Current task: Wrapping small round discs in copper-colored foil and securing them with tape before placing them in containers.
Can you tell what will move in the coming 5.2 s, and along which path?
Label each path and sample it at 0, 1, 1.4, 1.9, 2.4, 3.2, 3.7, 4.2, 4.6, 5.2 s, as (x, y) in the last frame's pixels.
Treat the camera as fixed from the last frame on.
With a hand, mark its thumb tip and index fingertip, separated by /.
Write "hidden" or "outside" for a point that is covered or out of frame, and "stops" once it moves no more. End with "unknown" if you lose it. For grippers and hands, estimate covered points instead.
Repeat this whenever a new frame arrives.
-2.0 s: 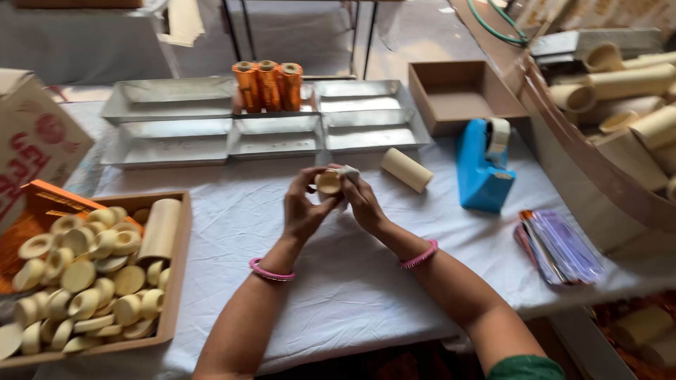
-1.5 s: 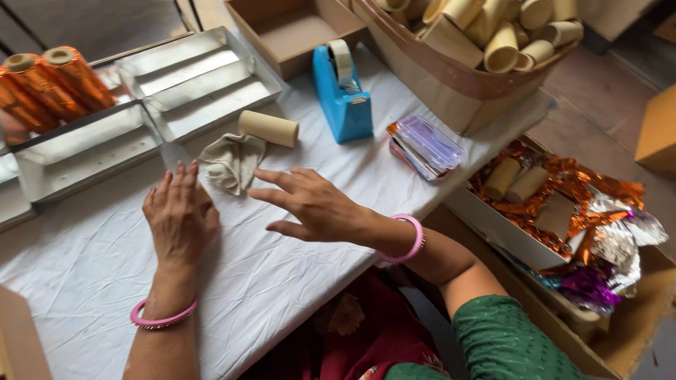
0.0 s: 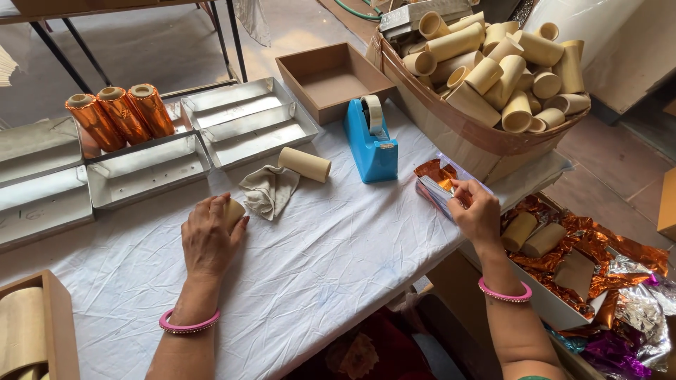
short wooden cylinder: (233, 212) (190, 204) (229, 219) (237, 228) (236, 227) (238, 231) (246, 244) (248, 242) (247, 242) (252, 241)
small copper foil sheet: (435, 174) (251, 244) (244, 250) (231, 251) (237, 248) (246, 239) stops
small copper foil sheet: hidden hidden hidden hidden hidden (270, 187) (435, 180) (435, 175) hidden hidden
translucent purple box lid: (465, 176) (465, 176) (465, 176) (465, 176) (465, 176) (465, 176) (465, 176) (465, 176) (446, 178) (456, 174)
left hand: (245, 221)/(225, 197) (189, 198)/(180, 183) (242, 223)/(231, 200) (247, 243)/(241, 208) (239, 230)/(238, 209) (244, 249)/(239, 218) (253, 262)/(249, 226) (253, 264)/(250, 224) (253, 263)/(249, 224) (264, 262)/(254, 225)
right hand: (454, 197)/(458, 196) (243, 237)/(220, 213) (262, 187)/(253, 177) (252, 262)/(244, 258) (255, 244)/(255, 233) (291, 193)/(297, 196) (452, 191)/(457, 188) (454, 191)/(455, 188) (437, 191)/(459, 171) (391, 189)/(403, 157)

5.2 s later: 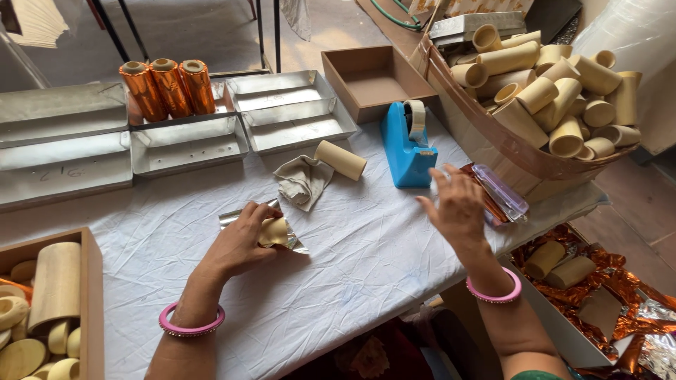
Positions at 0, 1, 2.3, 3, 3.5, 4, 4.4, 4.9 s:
short wooden cylinder: (274, 232) (270, 240) (252, 254) (255, 241) (258, 244) (239, 208) (234, 209) (245, 224)
small copper foil sheet: (265, 227) (260, 233) (251, 273) (252, 259) (251, 259) (243, 241) (256, 224) (246, 240)
left hand: (283, 255)/(277, 216) (257, 265)/(251, 224) (248, 275)/(244, 237) (250, 258)/(245, 228) (256, 268)/(242, 237) (250, 218)/(219, 211) (255, 217)/(228, 191) (235, 254)/(234, 196)
right hand: (417, 199)/(435, 169) (276, 262)/(271, 228) (291, 295)/(266, 268) (283, 257)/(275, 250) (275, 265)/(281, 242) (259, 253)/(256, 218) (276, 235)/(270, 232) (250, 247)/(247, 209)

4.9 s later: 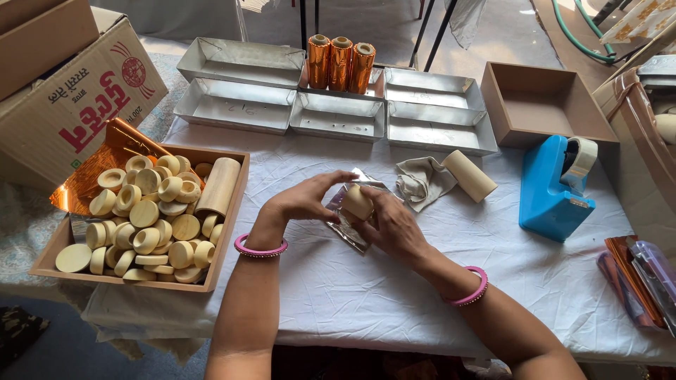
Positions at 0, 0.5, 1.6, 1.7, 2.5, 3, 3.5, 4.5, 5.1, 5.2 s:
short wooden cylinder: (358, 202) (405, 185) (388, 213) (387, 214) (378, 218) (375, 217) (373, 215) hidden hidden hidden
small copper foil sheet: (354, 216) (391, 212) (388, 202) (387, 202) (382, 224) (386, 226) (377, 218) (373, 217) (386, 218) (385, 218)
left hand: (341, 225)/(358, 175) (397, 238)/(377, 171) (382, 235)/(389, 205) (382, 236)/(389, 208) (363, 247)/(383, 201) (365, 248)/(381, 202) (366, 231)/(374, 203) (378, 205)/(375, 201) (373, 213)/(373, 207) (375, 212)/(375, 205)
right hand: (355, 223)/(365, 190) (403, 205)/(424, 154) (393, 242)/(401, 243) (393, 240)/(404, 240) (390, 226)/(391, 208) (387, 227)/(386, 208) (386, 237)/(391, 227) (377, 228)/(379, 213) (377, 194)/(381, 182) (377, 200)/(380, 198)

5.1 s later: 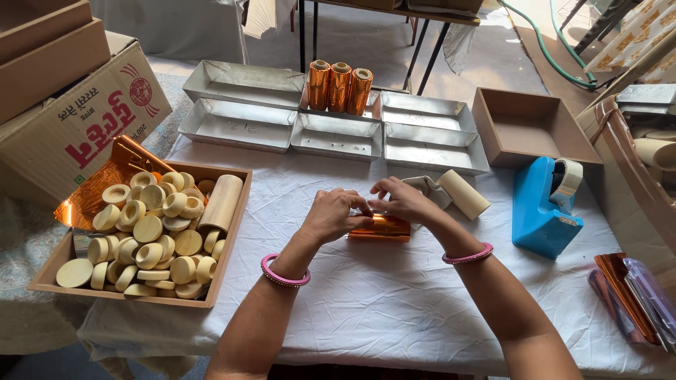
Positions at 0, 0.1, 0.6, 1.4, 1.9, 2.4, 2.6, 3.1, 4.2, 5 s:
short wooden cylinder: hidden hidden (377, 224) (370, 218) (371, 217) (379, 215) (378, 209) hidden (372, 207) (367, 197)
small copper foil sheet: (379, 227) (378, 227) (378, 235) (374, 223) (371, 223) (383, 218) (379, 213) (371, 185) (379, 214) (387, 209)
left hand: (367, 222)/(367, 216) (369, 221)/(369, 214) (370, 235)/(371, 224) (363, 222)/(374, 207) (378, 233)/(378, 206) (377, 224)/(374, 210) (370, 219)/(365, 207) (350, 185)/(347, 164) (368, 219)/(370, 199) (367, 218)/(356, 185)
right hand: (371, 204)/(374, 193) (370, 210)/(373, 208) (374, 218)/(373, 217) (376, 232)/(373, 214) (385, 225)/(378, 212) (400, 206)/(398, 196) (395, 218)/(395, 192) (412, 199)/(422, 181) (388, 227)/(389, 222) (381, 228)/(383, 223)

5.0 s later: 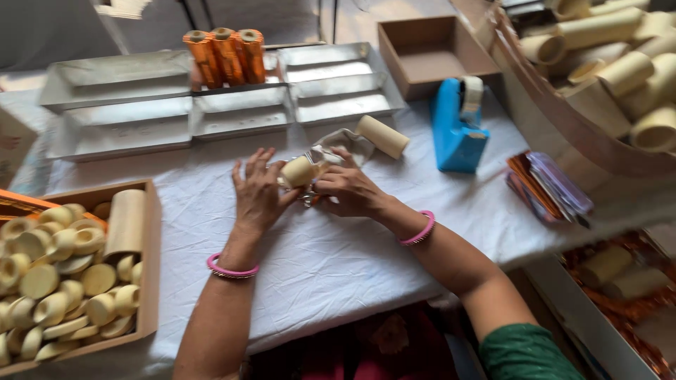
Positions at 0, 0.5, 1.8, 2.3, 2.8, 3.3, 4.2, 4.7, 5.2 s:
short wooden cylinder: (298, 172) (287, 173) (283, 174) (282, 173) (281, 172) (276, 167) (275, 169) (276, 171) (258, 153)
small copper foil sheet: (319, 179) (518, 181) (529, 178) (534, 177) hidden hidden hidden hidden hidden
large crumpled copper foil: hidden outside outside outside outside outside outside outside (352, 167)
left hand: (303, 193)/(283, 163) (294, 186)/(271, 167) (293, 188)/(270, 168) (292, 187)/(269, 168) (290, 185)/(267, 166) (281, 184)/(257, 170) (282, 188)/(257, 172) (286, 188)/(261, 171) (276, 164)/(251, 150)
right hand: (318, 200)/(318, 194) (508, 208)/(505, 204) (543, 189)/(546, 194) (546, 196)/(549, 191) (535, 193)/(531, 180) (659, 250)/outside outside outside (356, 214)/(350, 211)

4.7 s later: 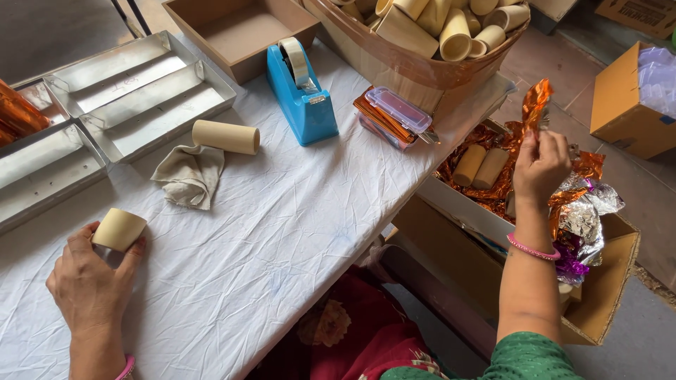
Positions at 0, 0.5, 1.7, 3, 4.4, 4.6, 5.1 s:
short wooden cylinder: (119, 230) (71, 228) (157, 259) (173, 249) (143, 262) (151, 258) hidden
large crumpled copper foil: (538, 114) (179, 203) (156, 236) (130, 254) (134, 253) (129, 263) (133, 242)
left hand: (143, 244)/(97, 240) (104, 229)/(60, 227) (145, 292)/(117, 244) (117, 270)/(113, 249) (170, 279)/(130, 223) (161, 270)/(142, 241) (152, 250)/(136, 242)
right hand: (533, 131)/(532, 135) (223, 243)/(211, 246) (188, 256)/(159, 235) (197, 261)/(161, 239) (160, 278)/(137, 254) (200, 309)/(172, 276) (188, 236)/(178, 222)

